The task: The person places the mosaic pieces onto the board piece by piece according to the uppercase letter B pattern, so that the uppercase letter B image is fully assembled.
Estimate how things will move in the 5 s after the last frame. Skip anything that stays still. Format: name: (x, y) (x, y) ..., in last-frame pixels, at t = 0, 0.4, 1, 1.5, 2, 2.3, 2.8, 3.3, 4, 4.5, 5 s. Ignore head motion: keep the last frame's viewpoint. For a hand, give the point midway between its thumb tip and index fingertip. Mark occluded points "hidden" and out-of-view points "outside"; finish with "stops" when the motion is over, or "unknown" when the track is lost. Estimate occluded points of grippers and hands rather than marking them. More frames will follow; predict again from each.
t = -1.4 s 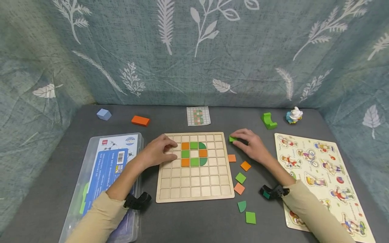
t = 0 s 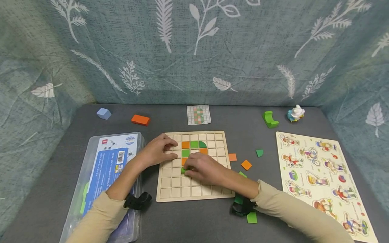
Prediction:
orange square tile: (246, 165) (246, 165) (246, 165) (246, 165) (246, 166) (246, 165) (245, 165) (241, 161) (196, 172) stops
right hand: (178, 172) (180, 175) (235, 162) (235, 164) (236, 164) (236, 164) (236, 164) (231, 161) (187, 171) (186, 172) (189, 170)

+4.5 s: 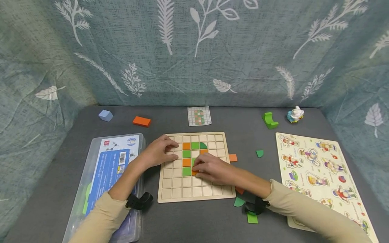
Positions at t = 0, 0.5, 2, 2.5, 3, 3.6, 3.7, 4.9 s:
dark green quarter-circle tile: (260, 153) (260, 153) (260, 154) (255, 154) (208, 172) stops
right hand: (186, 172) (190, 171) (247, 153) (241, 154) (198, 172) (195, 173) (195, 173) (225, 158)

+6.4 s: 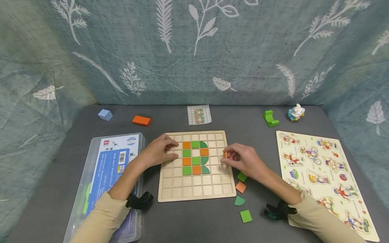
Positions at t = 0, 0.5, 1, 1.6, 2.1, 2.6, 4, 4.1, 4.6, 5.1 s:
salmon square tile: (227, 155) (188, 180) stops
light green square tile: (242, 177) (242, 177) (242, 177) (242, 177) (242, 177) (242, 177) (242, 177) (243, 176) (202, 192) (186, 193)
right hand: (213, 159) (179, 181) (180, 182) (179, 183) (199, 179) (229, 177) (233, 176) (233, 175) (195, 191) (180, 191)

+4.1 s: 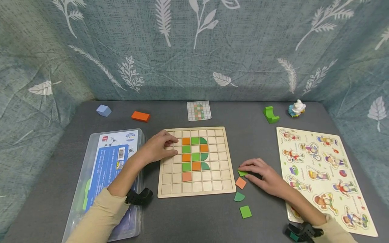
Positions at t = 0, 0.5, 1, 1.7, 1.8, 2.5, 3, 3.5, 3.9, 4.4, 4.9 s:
light green square tile: (243, 173) (202, 188) (186, 190) stops
right hand: (233, 171) (194, 188) (179, 188) (178, 186) (178, 186) (183, 192) (224, 177) (236, 188) (236, 198) (233, 191) (232, 187)

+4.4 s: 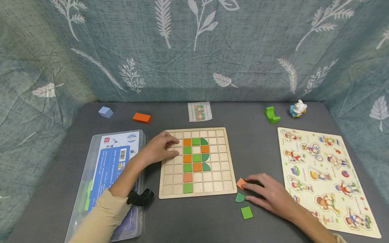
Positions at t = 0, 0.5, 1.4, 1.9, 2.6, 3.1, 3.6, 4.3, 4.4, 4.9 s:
salmon square tile: (241, 184) (242, 183) (199, 189) stops
dark green quarter-circle tile: (240, 198) (240, 198) hidden hidden hidden (239, 197) (238, 198) (240, 198) (240, 198) (231, 191)
right hand: (234, 191) (233, 187) (194, 189) (190, 185) (195, 187) (230, 188) (230, 198) (232, 199) (232, 199) (221, 193)

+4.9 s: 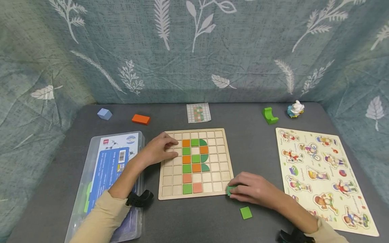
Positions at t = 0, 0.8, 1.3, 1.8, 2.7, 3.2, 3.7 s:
dark green quarter-circle tile: (230, 191) (206, 187) stops
light green square tile: (246, 213) (246, 213) (246, 213) (246, 213) (246, 213) (213, 184) (205, 176)
right hand: (221, 193) (197, 187) (199, 189) (227, 203) (236, 213) (204, 183) (197, 177)

